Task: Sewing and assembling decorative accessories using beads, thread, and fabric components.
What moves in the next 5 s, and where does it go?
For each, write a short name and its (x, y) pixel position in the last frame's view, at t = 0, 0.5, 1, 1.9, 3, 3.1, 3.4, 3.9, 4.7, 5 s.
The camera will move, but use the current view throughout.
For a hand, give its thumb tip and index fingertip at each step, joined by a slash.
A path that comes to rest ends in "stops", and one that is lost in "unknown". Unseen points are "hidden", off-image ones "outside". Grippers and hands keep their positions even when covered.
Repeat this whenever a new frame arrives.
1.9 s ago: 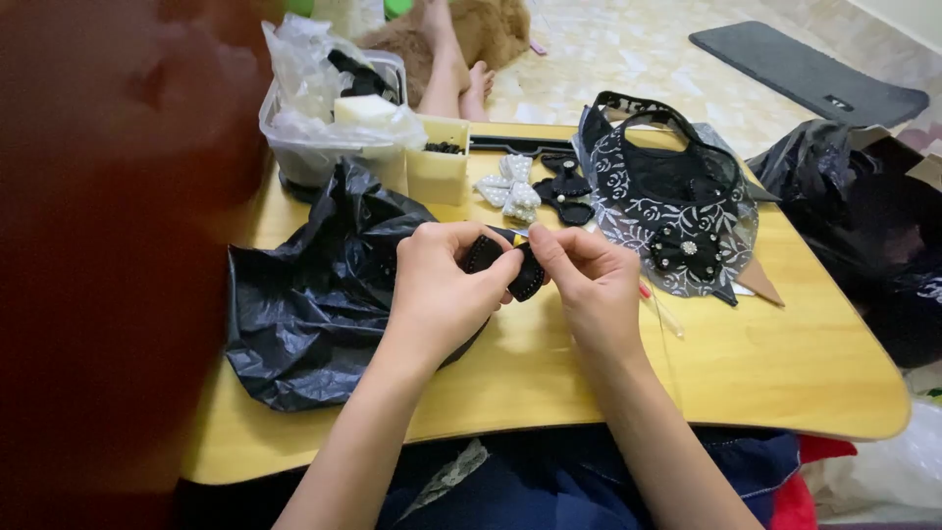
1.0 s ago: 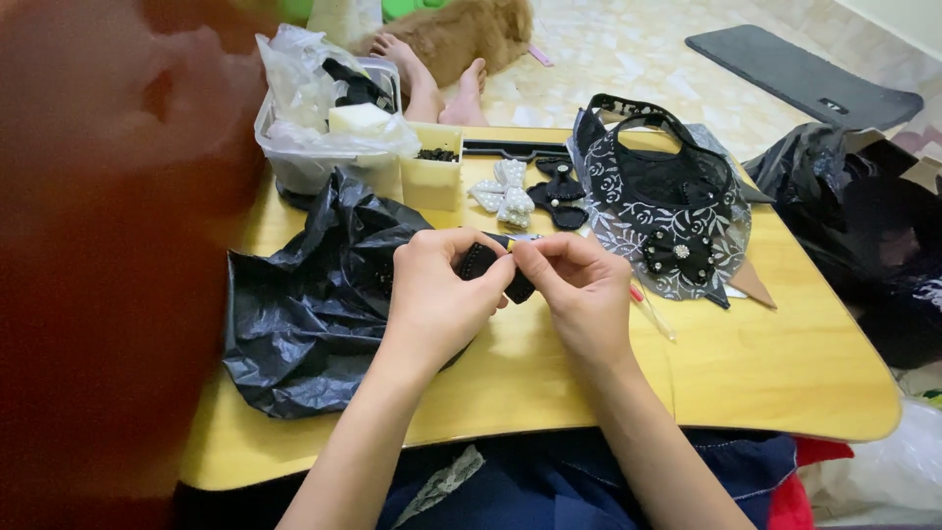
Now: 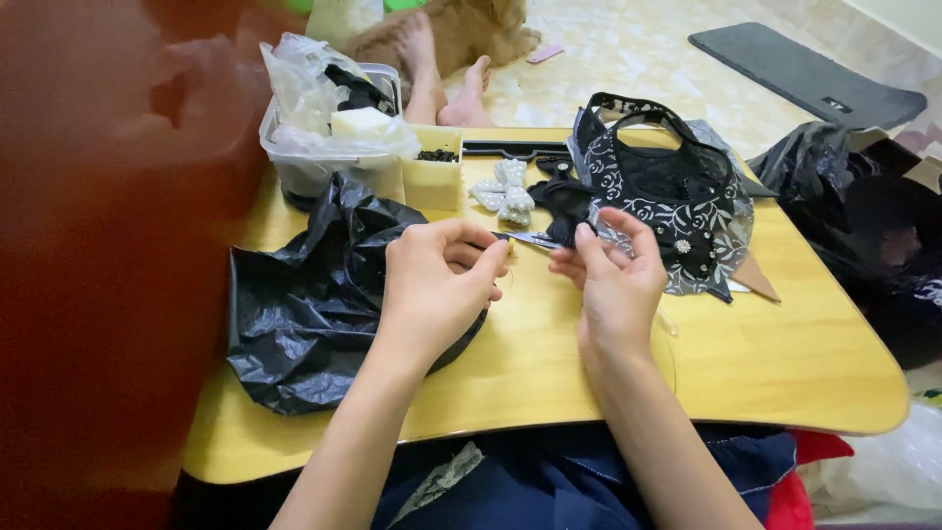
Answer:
black beaded fabric bow: (565, 211) (588, 213) stops
long black fabric piece: (358, 87) (358, 87) (358, 87) (358, 87) (388, 54) (391, 51) (400, 42) (529, 193) (541, 215) (543, 215)
clear plastic bag: (303, 91) (303, 91) (303, 91) (303, 91) (299, 90) (296, 89) (321, 86) (321, 86) (295, 99) (371, 136)
left hand: (501, 253)/(499, 247) (471, 232)/(473, 235) (430, 214)/(437, 210) (359, 179)/(363, 165) (380, 116)/(365, 115) (380, 102)/(363, 90) (393, 62)/(395, 57) (485, 157)/(513, 172) (374, 106)/(361, 105) (342, 67)/(346, 60)
right hand: (584, 227)/(603, 214) (555, 243)/(557, 202) (551, 244)/(534, 227) (556, 251)/(543, 241) (560, 252)/(549, 242) (559, 252)/(547, 240) (560, 250)/(548, 241) (552, 231)/(552, 220) (549, 241)/(551, 239) (554, 243)/(555, 240)

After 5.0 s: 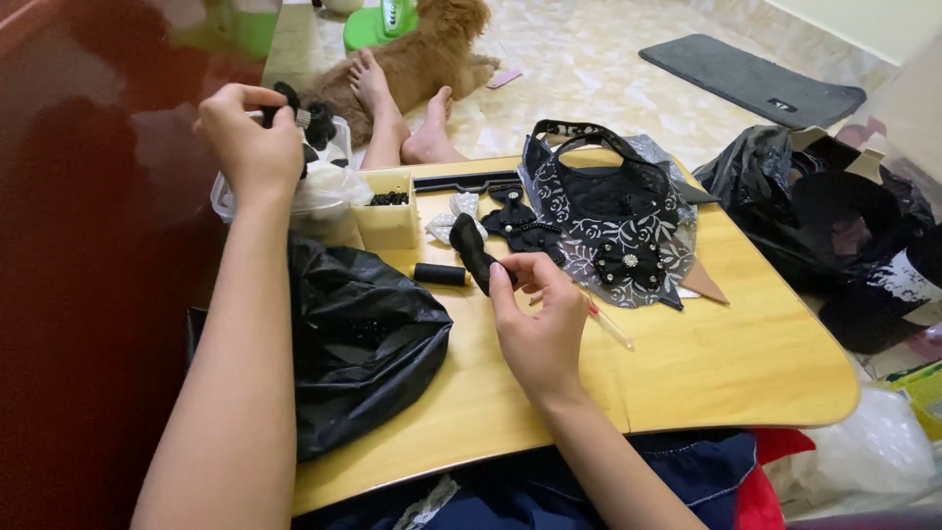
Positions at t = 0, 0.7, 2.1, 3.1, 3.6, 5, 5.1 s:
long black fabric piece: (474, 252) (466, 256) (475, 268) stops
clear plastic bag: (316, 180) (275, 142) (252, 148) (303, 173) (291, 154) (266, 130) (267, 127)
left hand: (279, 117)/(283, 110) (267, 151)/(262, 153) (443, 249)/(450, 245) (270, 153)/(296, 133) (269, 155)/(299, 148) (315, 184)/(325, 184) (318, 191)/(329, 187)
right hand: (495, 274)/(496, 271) (490, 275)/(490, 272) (480, 267)/(479, 259) (490, 270)/(486, 265) stops

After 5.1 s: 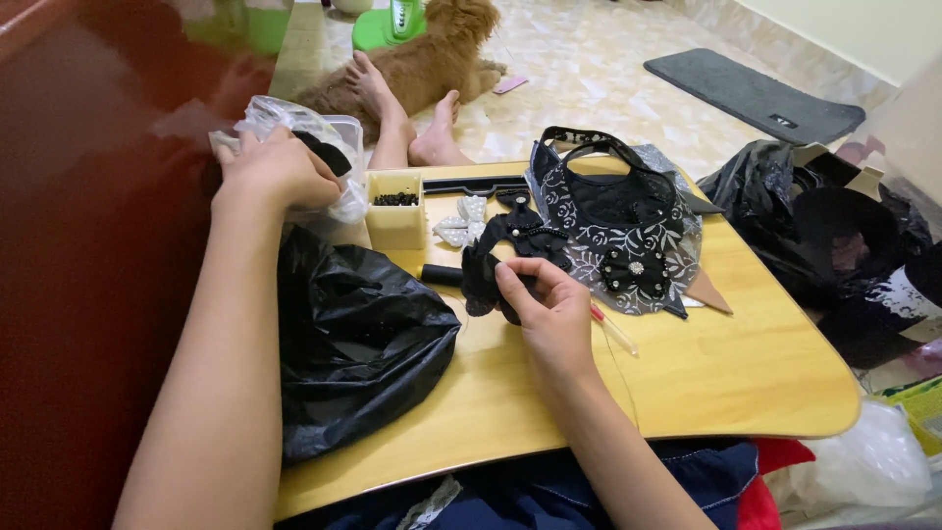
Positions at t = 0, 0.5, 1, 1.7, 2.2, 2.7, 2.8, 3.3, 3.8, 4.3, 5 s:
long black fabric piece: (481, 272) (482, 272) (479, 272) (478, 277) (483, 278) (483, 280) (482, 279) (479, 281) (446, 243) (224, 117) (258, 103)
black fabric petal flower: hidden hidden hidden (305, 119) (326, 143) (342, 161) (341, 158) (325, 105) (330, 131) (288, 139) (283, 148)
clear plastic bag: (280, 121) (293, 115) (283, 110) (321, 190) (245, 136) (268, 119) (266, 119) (247, 123) stops
left hand: (327, 187)/(337, 183) (330, 173)/(332, 162) (336, 186)/(329, 162) (278, 95)/(266, 96) (332, 162)/(346, 168) (318, 194)/(348, 193) (327, 198)/(345, 188) (299, 99)/(296, 95) (299, 128)/(292, 126) (254, 150)/(244, 140) (244, 146)/(237, 147)
right hand: (494, 266)/(495, 266) (496, 265)/(497, 265) (503, 272)/(496, 267) (501, 275)/(496, 270) (502, 275)/(497, 270) (495, 270)/(496, 271) (493, 271)/(494, 272) (500, 278)/(494, 273) (476, 248)/(472, 250) (333, 141)/(315, 141) (323, 139)/(319, 85)

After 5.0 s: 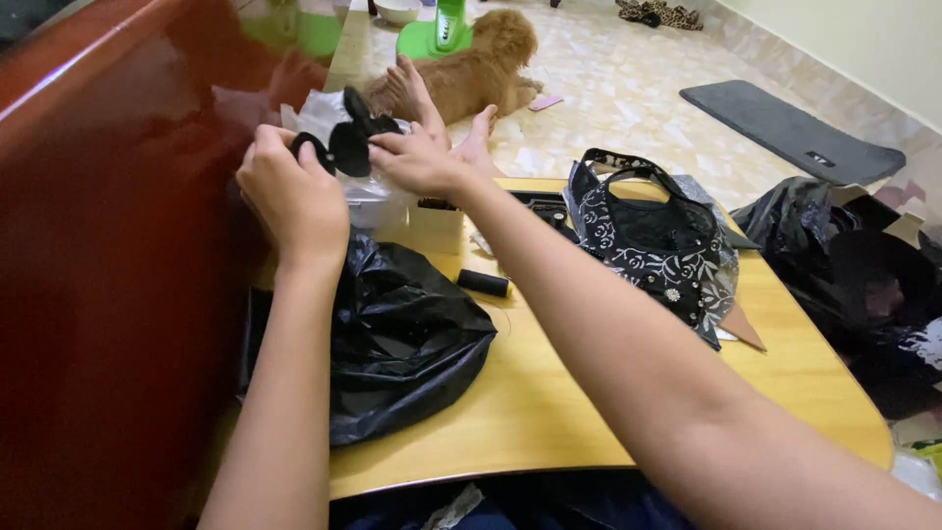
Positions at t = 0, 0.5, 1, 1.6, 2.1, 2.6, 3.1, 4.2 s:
black fabric petal flower: (339, 150) (349, 169) (355, 177) (350, 178) (355, 174) (515, 245) (528, 273) (517, 278)
left hand: (305, 146)/(298, 148) (340, 172)/(334, 166) (333, 175)/(324, 166) (336, 175)/(326, 169) (333, 175)/(326, 171) (488, 230)/(491, 228) (519, 260)/(515, 261) (512, 273)/(506, 283)
right hand: (376, 144)/(376, 92) (373, 162)/(380, 169) (363, 154)/(339, 110) (361, 160)/(367, 173) (381, 133)/(386, 149) (545, 239)/(545, 245) (535, 269)/(532, 270) (526, 271)/(524, 289)

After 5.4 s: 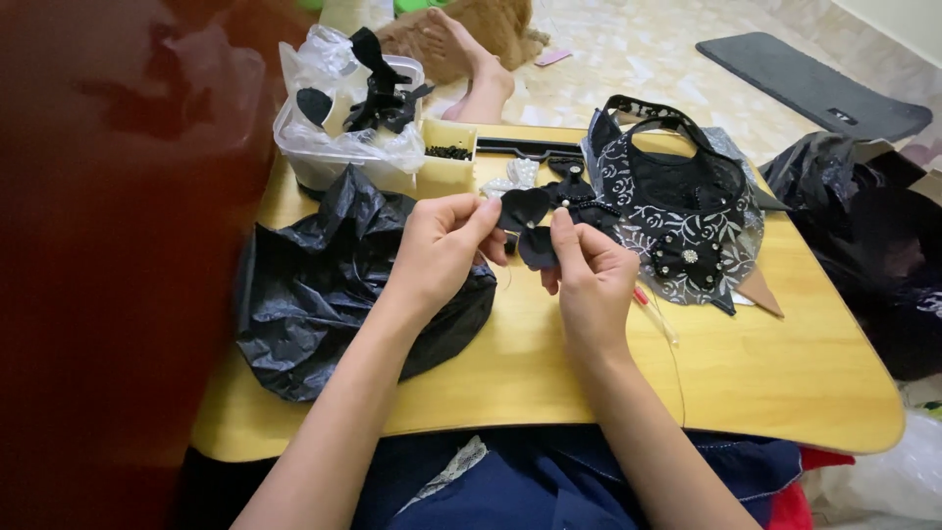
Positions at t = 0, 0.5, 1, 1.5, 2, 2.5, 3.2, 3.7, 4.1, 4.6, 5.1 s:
black fabric petal flower: (527, 224) (531, 223) (532, 223) (548, 227) (520, 226) (488, 211) (520, 214) (519, 249) (535, 258) (510, 235) (515, 237)
needle with black thread: (676, 362) (676, 362) (676, 362) (676, 362) hidden hidden (580, 253) (569, 317) (567, 320) (578, 314) (597, 292)
left hand: (495, 202)/(507, 238) (498, 198)/(505, 237) (536, 223)/(527, 230) (540, 235)/(535, 232) (521, 224)/(517, 224) (485, 207)/(488, 213) (520, 203)/(519, 216) (525, 237)/(517, 238) (539, 248)/(524, 238) (496, 214)/(501, 208) (514, 213)/(521, 210)
right hand: (559, 212)/(540, 257) (614, 204)/(551, 226) (547, 222)/(533, 239) (579, 216)/(551, 246) (601, 222)/(597, 218) (618, 258)/(619, 259) (573, 203)/(570, 205) (545, 233)/(544, 230) (553, 242)/(552, 238) (580, 222)/(570, 219) (617, 206)/(604, 209)

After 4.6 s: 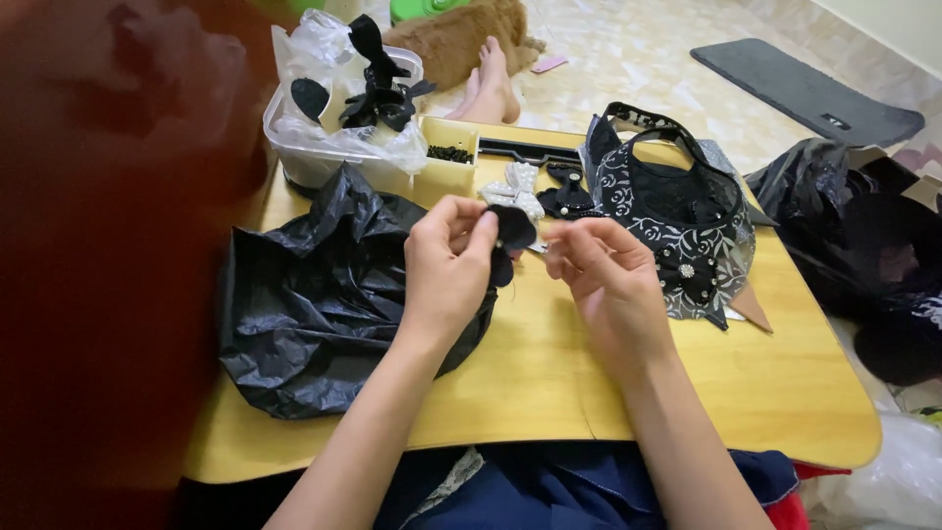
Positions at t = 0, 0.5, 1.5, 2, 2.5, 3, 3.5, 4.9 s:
black fabric petal flower: (505, 240) (510, 243) (546, 269) (547, 273) (550, 272) (539, 258) (542, 264) (531, 265)
needle with black thread: (574, 321) (593, 299) (589, 308) (589, 338) (597, 342) (576, 320) (575, 321) (571, 334)
left hand: (492, 219)/(497, 213) (509, 218)/(516, 215) (547, 259)/(552, 247) (548, 260)/(555, 249) (552, 258)/(555, 248) (534, 251)/(543, 241) (539, 255)/(544, 245) (525, 253)/(528, 249)
right hand: (576, 229)/(566, 226) (613, 213)/(600, 216) (564, 237)/(562, 236) (563, 240)/(563, 242) (561, 249)/(564, 242) (547, 252)/(547, 229) (541, 247)/(546, 223) (539, 256)/(536, 219)

